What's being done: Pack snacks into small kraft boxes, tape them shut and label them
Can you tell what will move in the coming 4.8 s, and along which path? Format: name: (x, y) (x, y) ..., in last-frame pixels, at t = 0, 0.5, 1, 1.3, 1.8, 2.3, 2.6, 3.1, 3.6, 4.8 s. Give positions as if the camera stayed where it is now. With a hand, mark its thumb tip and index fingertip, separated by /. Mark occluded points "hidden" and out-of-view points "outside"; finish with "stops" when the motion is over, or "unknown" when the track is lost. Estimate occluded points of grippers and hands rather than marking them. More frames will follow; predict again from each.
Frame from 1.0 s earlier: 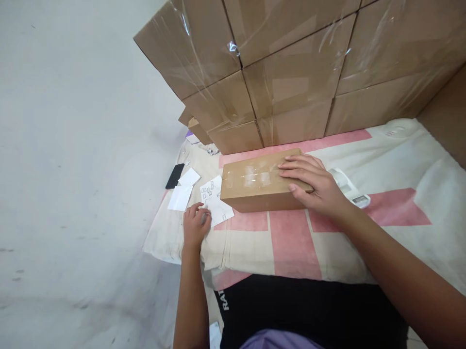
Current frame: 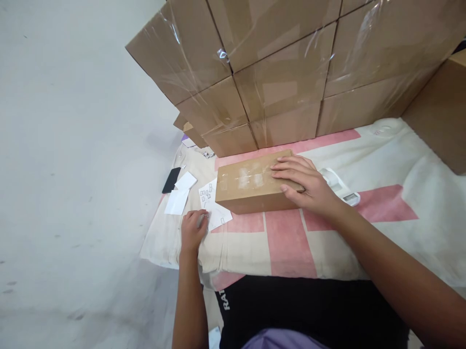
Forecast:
small kraft box: (255, 184) (255, 184) (254, 184) (255, 185) (262, 181) (264, 180) (256, 178) stops
small label sticker: hidden hidden (209, 221) (250, 216) (263, 202) hidden hidden hidden hidden hidden
left hand: (204, 217)/(207, 213) (203, 220)/(206, 218) (207, 222)/(199, 215) (243, 224)/(233, 215) (254, 212)/(254, 203) (244, 190)/(237, 177) (230, 165)/(228, 156) (227, 166)/(227, 156) (228, 167)/(227, 158) (228, 168)/(228, 162)
right hand: (281, 186)/(271, 180) (281, 187)/(272, 180) (280, 189)/(270, 176) (279, 210)/(274, 195) (300, 190)/(295, 190) (306, 185)/(305, 187) (302, 197)/(301, 199) (284, 205)/(284, 207) (274, 212)/(289, 199) (279, 206)/(291, 185)

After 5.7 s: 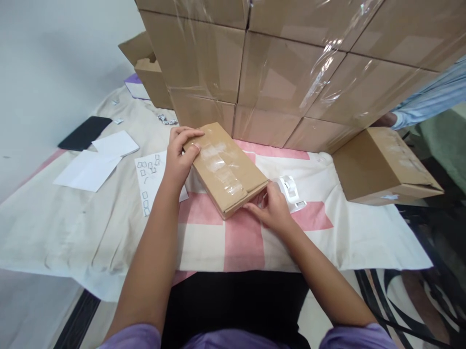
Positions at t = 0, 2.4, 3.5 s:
small kraft box: (226, 169) outside (442, 217)
left hand: (199, 146)/(203, 136) (218, 160)/(219, 156) (216, 158)/(215, 159)
right hand: (242, 205)/(257, 193) (410, 280)/outside (404, 236)/outside

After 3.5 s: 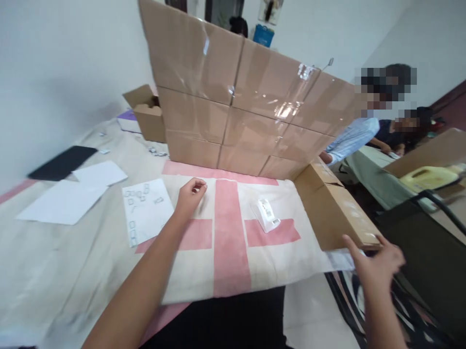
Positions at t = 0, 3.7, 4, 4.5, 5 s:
small kraft box: (346, 218) (335, 211) stops
purple and white soft pack: (128, 121) (201, 183) (214, 160) (190, 145) (179, 135)
right hand: (341, 237)/(377, 231) (206, 191)/(196, 164) (212, 171)/(221, 139) (202, 124)/(192, 140) (165, 176)/(142, 52)

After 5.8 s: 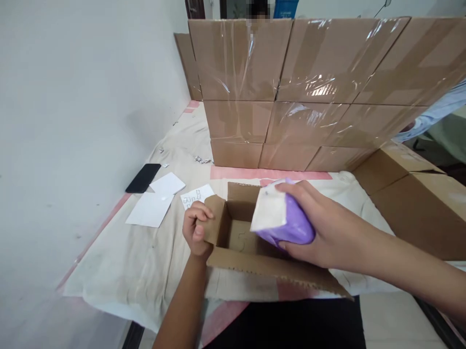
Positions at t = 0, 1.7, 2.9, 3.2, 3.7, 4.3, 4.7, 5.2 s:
small kraft box: (258, 238) (275, 226) (285, 229) (276, 215) (276, 189) (270, 192) stops
left hand: (202, 225)/(207, 223) (236, 237)/(210, 209) (287, 253)/(294, 226) (289, 237)/(291, 212) (290, 201)/(288, 183) (349, 241)/(347, 217) (340, 234)/(340, 208) (339, 234)/(341, 209)

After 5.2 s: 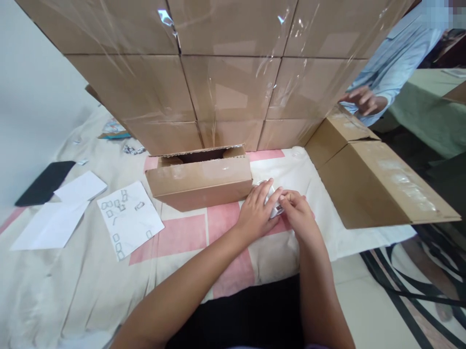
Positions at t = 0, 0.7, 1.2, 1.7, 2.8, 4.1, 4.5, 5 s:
left hand: (280, 214)/(281, 189) (280, 213)/(280, 188) (278, 211)/(280, 189) (278, 213)/(280, 190) (284, 218)/(280, 192) (276, 220)/(277, 214) (275, 220)/(274, 222) (246, 205)/(252, 204)
right hand: (279, 195)/(282, 208) (280, 211)/(286, 222) (276, 213)/(292, 224) (276, 215)/(291, 222) (280, 216)/(293, 228) (277, 228)/(281, 228) (275, 228)/(279, 226) (274, 225)/(276, 224)

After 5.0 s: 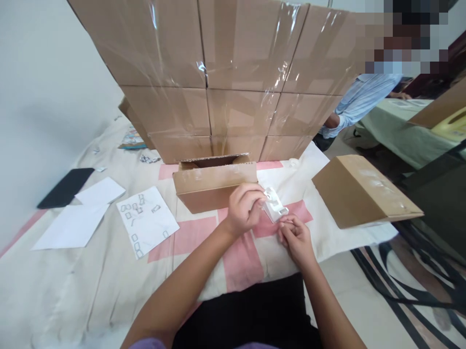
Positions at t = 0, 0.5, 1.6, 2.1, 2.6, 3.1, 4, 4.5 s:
left hand: (262, 199)/(264, 200) (181, 153)/(182, 168) (194, 167)/(191, 163) (139, 193)/(141, 190) (131, 219)/(135, 212) (155, 250)/(158, 237) (153, 248)/(156, 250) (148, 250)/(149, 258)
right hand: (280, 223)/(281, 223) (222, 184)/(221, 161) (227, 186)/(225, 172) (225, 198)/(222, 182) (192, 246)/(181, 231) stops

